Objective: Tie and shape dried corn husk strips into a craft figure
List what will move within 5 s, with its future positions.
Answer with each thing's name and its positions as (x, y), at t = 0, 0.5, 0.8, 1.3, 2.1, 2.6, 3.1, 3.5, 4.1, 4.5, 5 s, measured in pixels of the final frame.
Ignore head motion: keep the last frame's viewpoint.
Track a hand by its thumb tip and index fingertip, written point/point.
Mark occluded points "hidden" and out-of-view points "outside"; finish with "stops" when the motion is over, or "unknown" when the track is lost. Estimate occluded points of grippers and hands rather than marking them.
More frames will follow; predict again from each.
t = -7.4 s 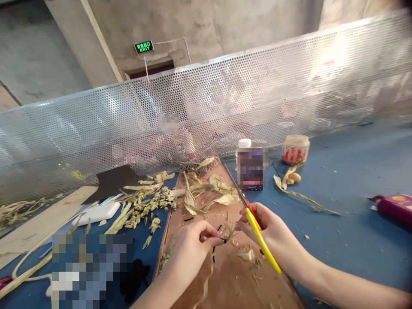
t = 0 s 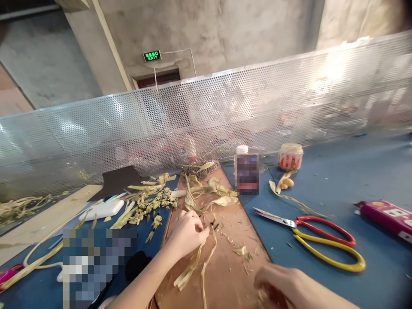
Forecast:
corn husk craft figure: (206, 235) (209, 224) (211, 222) (211, 217) (216, 218) (217, 219) (217, 219) (216, 221) (213, 224) (212, 222) (215, 228)
long corn husk strip: hidden (264, 268) (266, 256) (262, 273) (262, 272) (260, 276) (258, 276) (258, 276) (257, 277) (259, 276) (258, 274)
left hand: (207, 229)/(202, 238) (209, 215)/(211, 226) (211, 216)/(217, 218) (215, 216)/(216, 220) (215, 218)/(218, 219) (213, 215)/(219, 219) (215, 222)/(217, 216) (210, 225)/(211, 225) (205, 213)/(205, 225) (209, 213)/(210, 227) (212, 215)/(214, 217)
right hand: (266, 296)/(264, 303) (221, 214)/(219, 206) (218, 210)/(221, 215) (215, 225)/(213, 227) (220, 214)/(219, 219) (220, 219)/(224, 220) (220, 220)/(221, 219) (221, 222)/(220, 221) (224, 232)/(210, 210) (224, 235)/(212, 203) (225, 219)/(219, 213)

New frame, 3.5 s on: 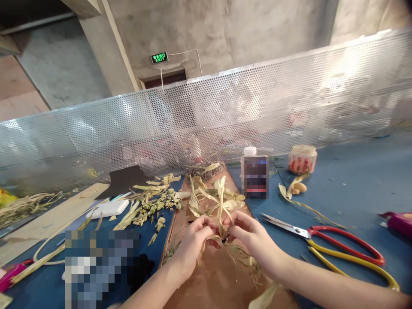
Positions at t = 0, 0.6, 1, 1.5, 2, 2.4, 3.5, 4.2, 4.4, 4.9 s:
left hand: (216, 231)/(217, 230) (210, 217)/(210, 231) (214, 218)/(215, 234) (217, 221)/(220, 223) (209, 222)/(220, 224) (205, 212)/(215, 229) (217, 225)/(219, 230) (215, 221)/(214, 229) (212, 219)/(213, 227) (212, 225)/(213, 228)
right hand: (228, 229)/(227, 228) (231, 240)/(215, 215) (231, 243)/(218, 208) (231, 226)/(225, 219) (240, 228)/(238, 239) (239, 230)/(229, 239) (238, 232)/(218, 228) (238, 238)/(219, 216) stops

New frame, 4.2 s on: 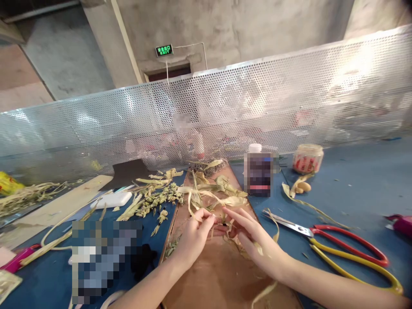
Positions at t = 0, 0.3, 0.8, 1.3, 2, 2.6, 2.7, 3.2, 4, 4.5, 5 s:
left hand: (217, 215)/(217, 222) (214, 213)/(215, 221) (214, 218)/(215, 222) (214, 211)/(214, 213) (219, 219)/(228, 211) (218, 231)/(224, 207) (216, 226)/(223, 204) (217, 226)/(227, 213) (217, 226)/(226, 215) (216, 235)/(222, 209) (222, 223)/(219, 218)
right hand: (240, 232)/(221, 211) (239, 233)/(222, 210) (238, 233)/(223, 211) (240, 230)/(223, 211) (241, 227)/(225, 210) (241, 227)/(225, 209) (241, 229)/(225, 210) (228, 231)/(221, 211) (220, 253)/(233, 258) (230, 241)/(233, 246) (234, 238)/(236, 242)

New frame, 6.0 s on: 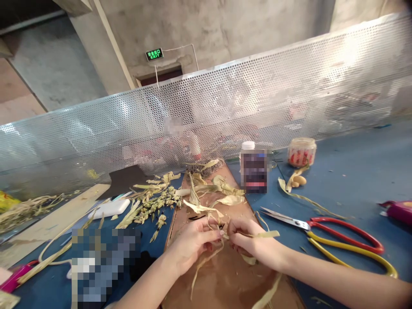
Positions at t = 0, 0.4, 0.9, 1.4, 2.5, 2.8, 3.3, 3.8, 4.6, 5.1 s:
long corn husk strip: (273, 289) (272, 290) (271, 292) (272, 292) (270, 291) (269, 291) (268, 292) (265, 289) (266, 281) (266, 280)
left hand: (224, 233)/(221, 224) (223, 234)/(218, 226) (224, 234)/(221, 228) (226, 234)/(223, 228) (226, 230)/(228, 227) (230, 231)/(228, 231) (226, 226)/(222, 233) (223, 225)/(219, 233) (225, 234)/(221, 247) (225, 245)/(226, 253)
right hand: (232, 239)/(237, 243) (228, 226)/(233, 239) (226, 252)/(228, 239) (219, 233)/(224, 237) (225, 221)/(230, 225) (224, 221)/(232, 226) (224, 219)/(226, 219) (226, 231)/(223, 235) (231, 243)/(219, 229) (225, 249)/(227, 234)

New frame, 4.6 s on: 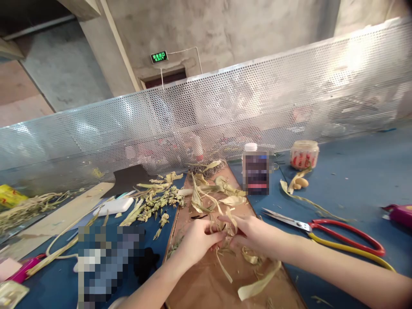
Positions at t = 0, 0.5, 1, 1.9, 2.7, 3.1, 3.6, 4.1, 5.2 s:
corn husk craft figure: (225, 227) (226, 230) (227, 232) (228, 228) (225, 230) (226, 228) (226, 229) (222, 231) (221, 237)
left hand: (228, 232)/(223, 245) (227, 243)/(228, 251) (235, 244)/(228, 249) (232, 234)/(228, 242) (234, 235)/(229, 238) (232, 237)/(228, 242) (233, 238)/(230, 244) (231, 239)/(228, 243) (222, 234)/(235, 243)
right hand: (232, 242)/(221, 227) (227, 247)/(229, 232) (225, 235)/(221, 218) (231, 208)/(230, 195) (235, 220)/(227, 199) (235, 206)/(233, 213) (230, 219)/(231, 222) (230, 230)/(226, 236) (227, 229)/(223, 232)

